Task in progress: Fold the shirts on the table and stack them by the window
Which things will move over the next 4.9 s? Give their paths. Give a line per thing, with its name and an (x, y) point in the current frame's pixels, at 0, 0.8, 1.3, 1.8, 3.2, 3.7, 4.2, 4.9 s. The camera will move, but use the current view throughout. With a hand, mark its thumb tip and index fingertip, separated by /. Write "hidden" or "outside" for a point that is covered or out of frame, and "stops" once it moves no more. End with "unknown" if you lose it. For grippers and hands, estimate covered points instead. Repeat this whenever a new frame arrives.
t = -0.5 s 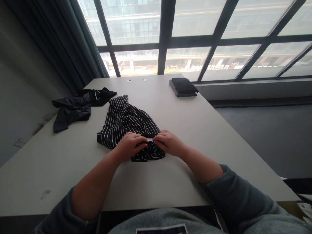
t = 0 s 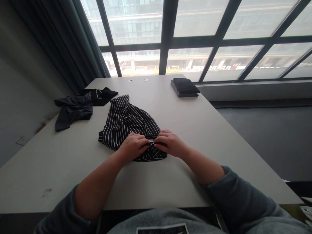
black shirt with white stripes: (132, 126) (134, 128) (146, 133) (154, 137) hidden hidden (146, 117) (150, 123)
left hand: (148, 145)/(148, 145) (128, 137)/(129, 134) (126, 130)/(125, 128) (69, 105)/(79, 103) unknown
right hand: (154, 145)/(153, 143) (162, 132)/(162, 124) (171, 121)/(167, 124) (215, 114)/(204, 108) unknown

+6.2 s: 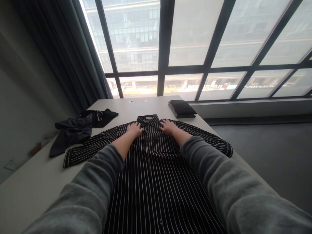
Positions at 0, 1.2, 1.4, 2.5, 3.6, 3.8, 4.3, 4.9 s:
black shirt with white stripes: (153, 166) (151, 162) (151, 161) (151, 160) (153, 159) (153, 160) (154, 159) (157, 164)
left hand: (143, 128)/(140, 124) (145, 119)/(141, 116) (146, 120)/(144, 116) (144, 118)/(142, 114) (149, 117)/(148, 116) (148, 116)/(147, 116) (148, 117)/(145, 113) (95, 146)/(97, 140)
right hand: (159, 128)/(161, 122) (152, 119)/(156, 115) (153, 119)/(156, 115) (156, 118)/(155, 114) (153, 118)/(156, 114) (154, 118)/(157, 114) (156, 117)/(159, 113) (188, 132)/(188, 127)

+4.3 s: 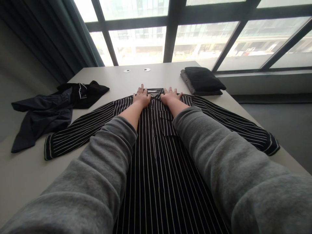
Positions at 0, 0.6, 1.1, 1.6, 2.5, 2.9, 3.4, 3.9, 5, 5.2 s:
black shirt with white stripes: (156, 148) (160, 159) (160, 159) (160, 159) (160, 159) (160, 159) (160, 159) (160, 159) (160, 171) (160, 178)
left hand: (149, 94)/(145, 88) (76, 135)/(81, 126) (72, 140)/(68, 133) (151, 116)/(147, 109) (132, 103)/(126, 100) unknown
right hand: (161, 94)/(165, 88) (208, 117)/(206, 109) (211, 120)/(212, 113) (166, 111)/(168, 103) (167, 100)/(170, 94) (202, 113)/(203, 106) (245, 130)/(244, 124) (253, 140)/(259, 133) outside outside

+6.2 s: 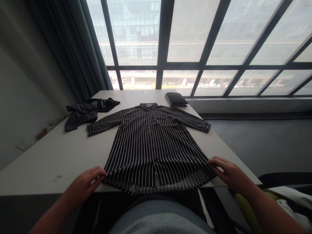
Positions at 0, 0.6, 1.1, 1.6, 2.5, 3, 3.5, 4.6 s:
left hand: (105, 177)/(106, 179) (124, 185)/(131, 178) (135, 176)/(138, 178) (132, 176)/(136, 178) (138, 186)/(140, 188) (139, 165)/(141, 162) (138, 164)/(141, 154) (164, 128)/(160, 123)
right hand: (209, 166)/(206, 167) (197, 171)/(186, 164) (198, 163)/(183, 155) (189, 173)/(183, 169) (172, 179)/(167, 177) (165, 183)/(168, 181) (165, 187)/(163, 188) (176, 124)/(177, 120)

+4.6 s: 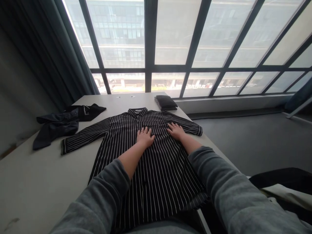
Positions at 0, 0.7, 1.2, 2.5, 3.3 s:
left hand: (155, 135)/(150, 129) (163, 179)/(165, 164) (158, 136)/(158, 130) (148, 179)/(154, 166) unknown
right hand: (167, 129)/(168, 124) (168, 130)/(168, 123) (159, 142)/(160, 134) (175, 154)/(174, 145) (157, 144)/(156, 136)

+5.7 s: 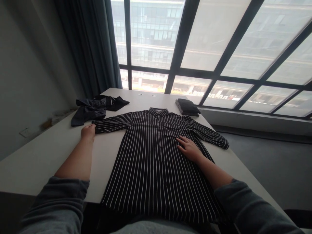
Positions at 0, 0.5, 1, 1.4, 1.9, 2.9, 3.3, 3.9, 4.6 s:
right hand: (178, 146)/(176, 138) (177, 146)/(176, 138) (177, 146)/(175, 138) (177, 145)/(176, 138) (177, 145)/(175, 138) (177, 146)/(175, 138) (173, 139)/(171, 133) (132, 117)/(132, 113) (132, 117)/(133, 113)

